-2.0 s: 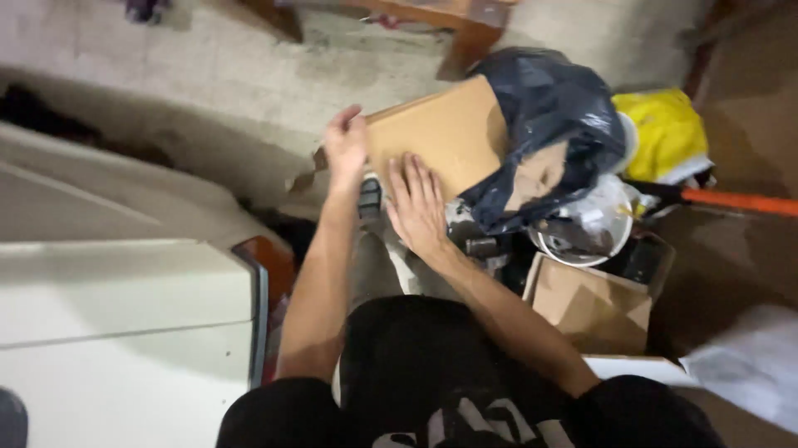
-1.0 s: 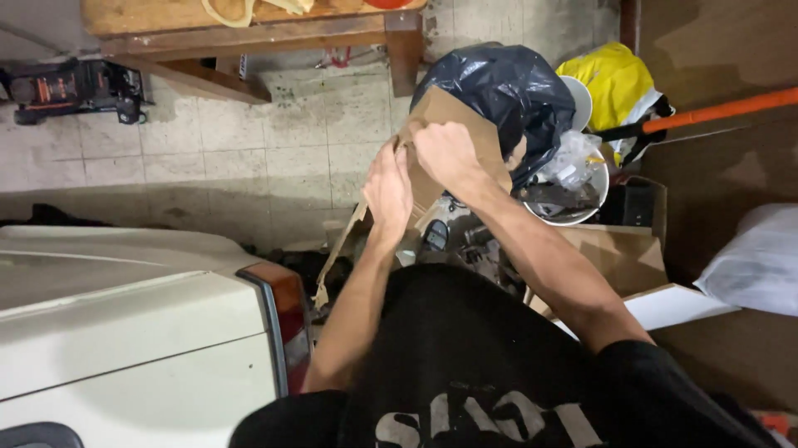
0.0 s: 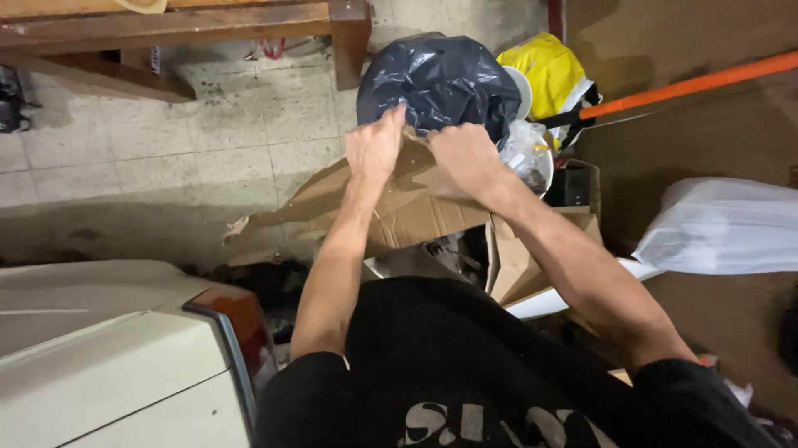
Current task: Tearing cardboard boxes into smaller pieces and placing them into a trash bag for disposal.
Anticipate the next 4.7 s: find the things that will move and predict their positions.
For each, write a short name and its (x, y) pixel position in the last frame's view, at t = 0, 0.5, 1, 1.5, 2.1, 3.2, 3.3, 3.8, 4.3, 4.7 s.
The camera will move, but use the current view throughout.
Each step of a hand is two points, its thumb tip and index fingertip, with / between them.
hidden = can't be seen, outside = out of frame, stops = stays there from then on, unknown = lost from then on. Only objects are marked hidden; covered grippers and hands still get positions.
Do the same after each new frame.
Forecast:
large flattened brown cardboard box: (405, 205) (413, 214) (437, 223) (452, 196) (444, 174) (512, 245) (501, 251) (519, 234) (503, 262) (501, 272)
torn strip of brown cardboard: hidden (354, 149) (325, 164) (291, 166) (284, 179) (403, 180) (377, 124) (455, 99) (548, 190) (533, 224)
left hand: (408, 113)/(396, 125) (332, 98)/(338, 123) (265, 107)/(275, 121) (211, 94)/(209, 103) (395, 224)/(371, 219) (442, 124)/(402, 145) (393, 43)/(358, 90) (490, 23)/(450, 47) (587, 160)/(540, 164) (572, 183)/(535, 188)
right hand: (438, 151)/(439, 151) (453, 228)/(449, 223) (564, 275)/(532, 249) (609, 222)/(591, 197) (568, 163)/(558, 148) (469, 200)/(475, 207) (483, 207)/(488, 213) (499, 212)/(495, 215) (512, 234)/(495, 218) (506, 263)/(504, 258)

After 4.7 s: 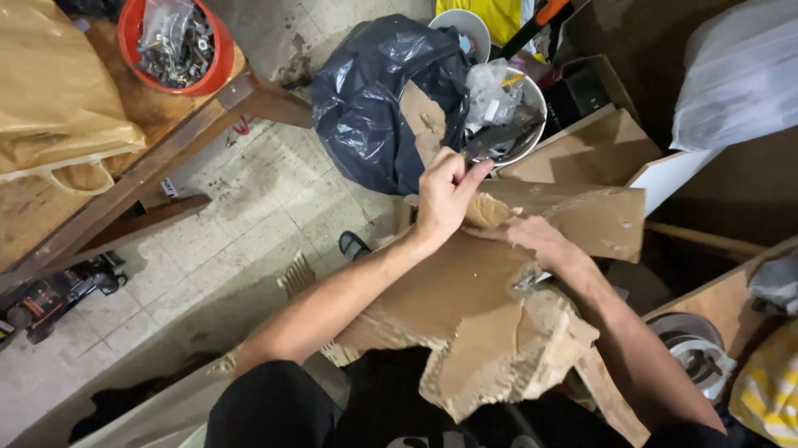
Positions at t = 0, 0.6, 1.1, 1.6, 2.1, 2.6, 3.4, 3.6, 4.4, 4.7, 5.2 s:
large flattened brown cardboard box: (474, 274) (455, 244) (451, 241) (447, 244) (431, 238) (431, 238) (431, 238) (431, 238) (431, 238) (428, 235) (413, 236)
torn strip of brown cardboard: (486, 209) (473, 176) (453, 203) (455, 195) (416, 169) (379, 105) hidden hidden hidden hidden hidden
left hand: (487, 164)/(453, 185) (454, 218)/(449, 147) (410, 174)/(408, 143) (389, 166)/(382, 147) (381, 185)/(345, 155) (373, 200)/(340, 178) (358, 208)/(321, 189) (350, 205)/(310, 190) (364, 206)/(337, 177) (404, 283)/(395, 226) (340, 260)/(318, 232)
right hand: (491, 250)/(488, 245) (488, 240)/(471, 199) (468, 237)/(464, 210) (476, 228)/(457, 208) (445, 186)/(440, 179) (387, 118)/(373, 100) (411, 64)/(412, 59) (474, 14)/outside (437, 190)/(417, 180) (483, 215)/(454, 201) (433, 196)/(433, 192)

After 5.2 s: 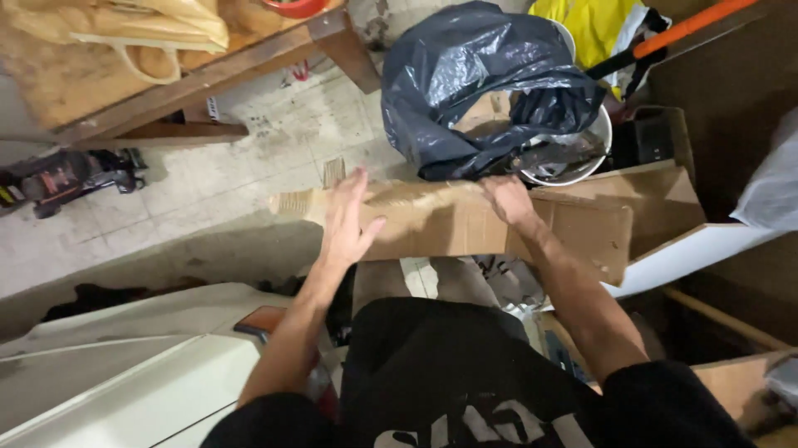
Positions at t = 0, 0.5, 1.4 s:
large flattened brown cardboard box: (455, 221) (486, 236) (512, 248)
left hand: (387, 218)/(376, 183) (420, 167)/(403, 126) (430, 163)/(421, 168)
right hand: (480, 193)/(480, 188) (436, 175)/(461, 172) (450, 220)/(471, 213)

